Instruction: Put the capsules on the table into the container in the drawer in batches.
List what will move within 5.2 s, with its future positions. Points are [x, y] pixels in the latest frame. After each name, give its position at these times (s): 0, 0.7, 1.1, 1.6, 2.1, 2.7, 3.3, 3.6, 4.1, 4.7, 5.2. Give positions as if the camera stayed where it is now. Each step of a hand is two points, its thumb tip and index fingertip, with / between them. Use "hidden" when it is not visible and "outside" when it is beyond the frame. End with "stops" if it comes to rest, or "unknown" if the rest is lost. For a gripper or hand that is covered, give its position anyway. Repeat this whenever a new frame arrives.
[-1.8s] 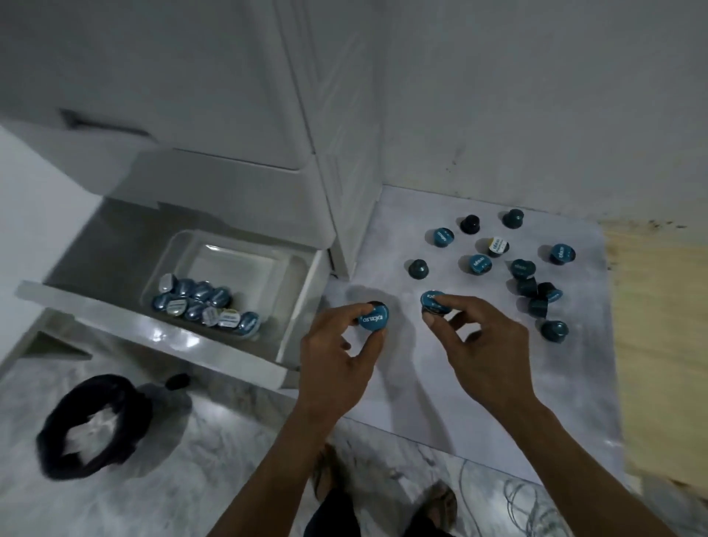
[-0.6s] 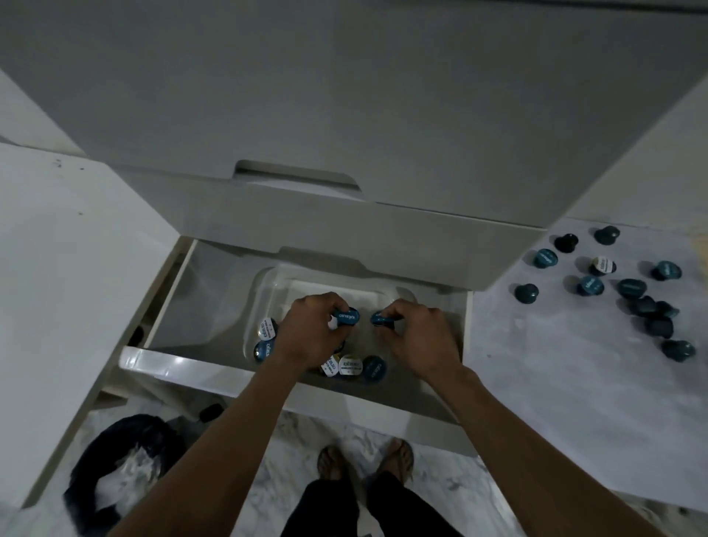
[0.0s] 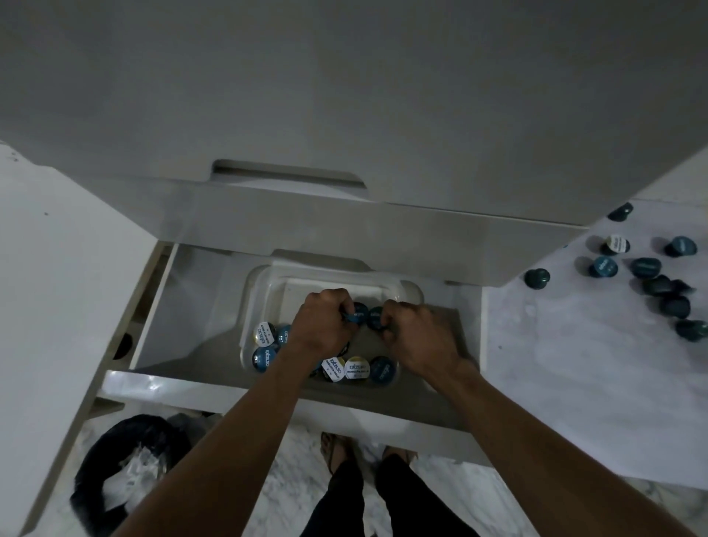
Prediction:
teal-lidded coffee capsule: [355, 314] [359, 337] [360, 344] [355, 343] stops
teal-lidded coffee capsule: [377, 319] [377, 339] stops
teal-lidded coffee capsule: [675, 306] [675, 306] [675, 306] [675, 306] [675, 306] [675, 306] [682, 318] [686, 324] [676, 319] [669, 323] [680, 337]
teal-lidded coffee capsule: [692, 330] [692, 330] [692, 330] [692, 330] [692, 330] [692, 330] [692, 330] [693, 339] [703, 336] [702, 339] outside
left hand: [350, 329]/[352, 318] [350, 330]/[363, 319] [352, 334]/[364, 321] [349, 327]/[351, 311] [437, 337]/[435, 326] outside [690, 329]/[698, 302] [680, 322]/[688, 301] [685, 328]/[680, 316] [678, 335]/[666, 318] [685, 350]/[684, 330]
right hand: [386, 328]/[385, 322] [388, 330]/[379, 333] [385, 334]/[379, 333] [376, 329]/[378, 304] [472, 343]/[473, 325] outside outside [700, 336]/[696, 338] [703, 339]/[702, 322] [699, 345]/outside outside

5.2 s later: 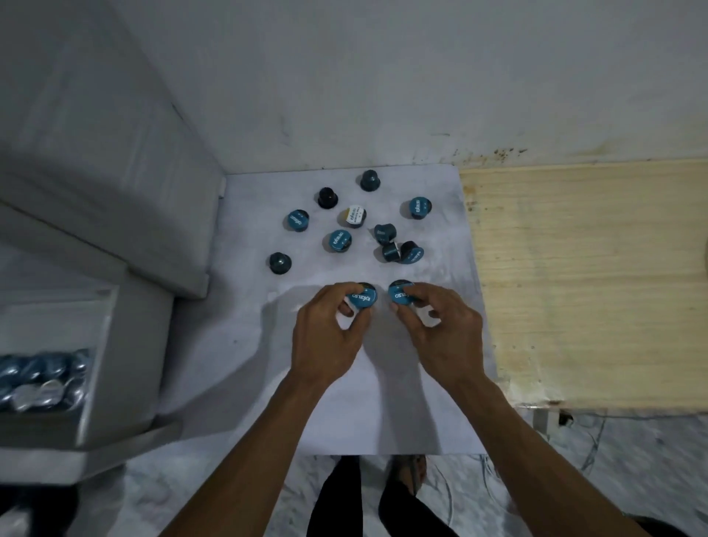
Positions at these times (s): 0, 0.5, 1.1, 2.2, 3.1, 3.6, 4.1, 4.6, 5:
teal-lidded coffee capsule: [363, 296] [122, 382] outside outside outside stops
teal-lidded coffee capsule: [402, 292] [185, 361] outside [17, 330] outside stops
left hand: [369, 309]/[363, 288] [126, 402]/[108, 377] outside outside outside outside outside [246, 392]/[248, 367] [274, 290]/[269, 263]
right hand: [399, 305]/[407, 289] [169, 389]/[179, 361] outside outside outside outside outside/[29, 378] [307, 384]/[329, 359] [328, 290]/[342, 273]

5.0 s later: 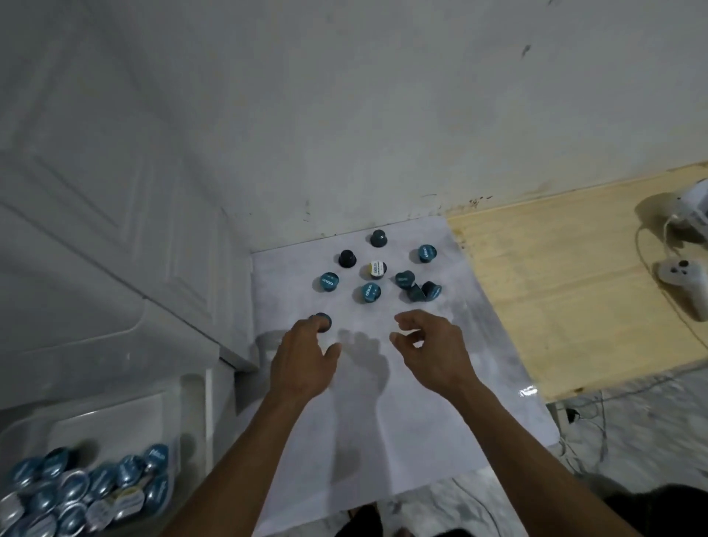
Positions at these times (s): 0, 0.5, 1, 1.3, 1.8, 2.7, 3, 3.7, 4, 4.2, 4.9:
white-lidded coffee capsule: [322, 321] [325, 325] [333, 322] [337, 318] [336, 324] [271, 372] [89, 489] [14, 463] [57, 447] [67, 450] [72, 457]
teal-lidded coffee capsule: [371, 292] [367, 295] [367, 304] [373, 306] [375, 313] [320, 349] [174, 444] [86, 446] [92, 436] [102, 437] [108, 450]
left hand: [339, 344]/[328, 322] [331, 325]/[326, 316] [339, 325]/[334, 308] [347, 322]/[334, 314] [345, 331]/[332, 321] [280, 379]/[266, 367] [103, 503]/[80, 489] [13, 474]/[10, 459] [62, 459]/[60, 442] [73, 460]/[71, 447] [76, 459]/[78, 446]
right hand: [393, 334]/[398, 317] [364, 302]/[363, 286] [363, 307]/[364, 298] [367, 312]/[373, 303] [375, 323]/[380, 311] [323, 365]/[324, 345] [179, 468]/[179, 439] [88, 459]/[82, 448] [90, 446]/[89, 433] [99, 448]/[98, 434] [114, 452]/[110, 439]

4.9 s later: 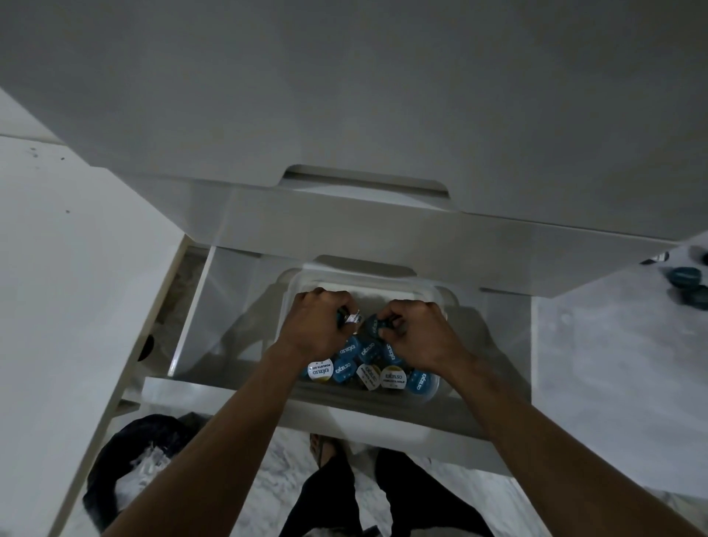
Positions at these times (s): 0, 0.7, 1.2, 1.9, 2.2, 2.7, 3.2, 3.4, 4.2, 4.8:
left hand: [356, 322]/[357, 312] [348, 316]/[355, 307] [349, 310]/[352, 303] [319, 305]/[315, 295] [371, 352]/[364, 335] [671, 399]/[651, 368] outside outside [703, 267]/[696, 266] [699, 287]/[705, 274]
right hand: [386, 330]/[379, 316] [387, 326]/[379, 313] [383, 326]/[376, 314] [392, 333]/[390, 317] [425, 378]/[433, 353] outside outside outside outside outside

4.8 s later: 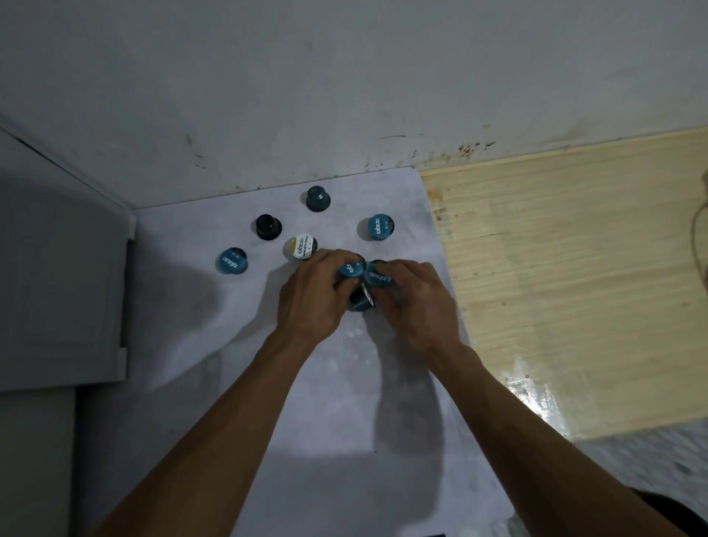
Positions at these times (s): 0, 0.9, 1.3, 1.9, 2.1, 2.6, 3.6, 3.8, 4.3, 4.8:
teal-lidded coffee capsule: [352, 269] [300, 290] [86, 475] outside outside outside outside outside outside outside
teal-lidded coffee capsule: [378, 273] [381, 262] [185, 385] outside outside outside outside outside outside outside
left hand: [352, 277]/[357, 259] [312, 303]/[298, 290] [98, 506]/[66, 485] outside outside outside outside outside outside outside
right hand: [379, 289]/[379, 267] [381, 278]/[386, 261] [183, 420]/[193, 387] outside outside outside outside outside outside outside

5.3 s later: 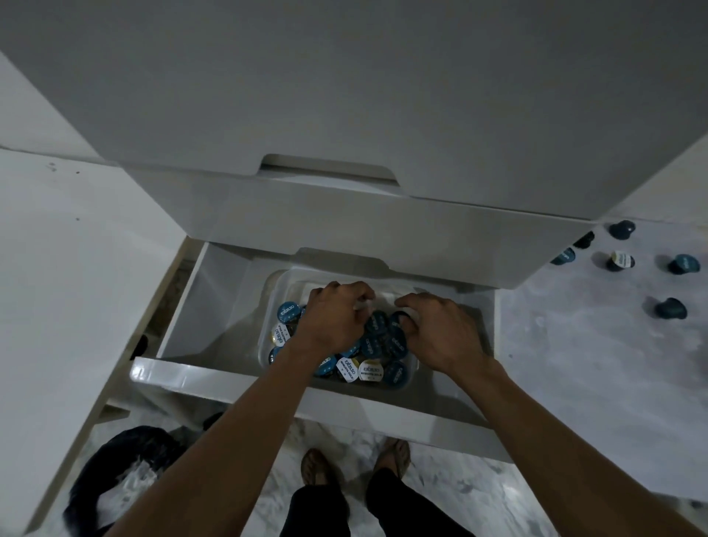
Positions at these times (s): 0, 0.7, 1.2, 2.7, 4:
teal-lidded coffee capsule: [564, 257] [564, 257] [564, 257] [572, 259] [423, 411]
white-lidded coffee capsule: [670, 309] [670, 309] [670, 309] [654, 306] [524, 384]
left hand: [368, 308]/[373, 296] [479, 374]/[468, 347] [674, 333]/[662, 315] [585, 265]/[570, 256] [435, 427]/[422, 401]
right hand: [404, 315]/[396, 299] [511, 389]/[523, 355] outside [655, 313]/[666, 304] [521, 408]/[533, 385]

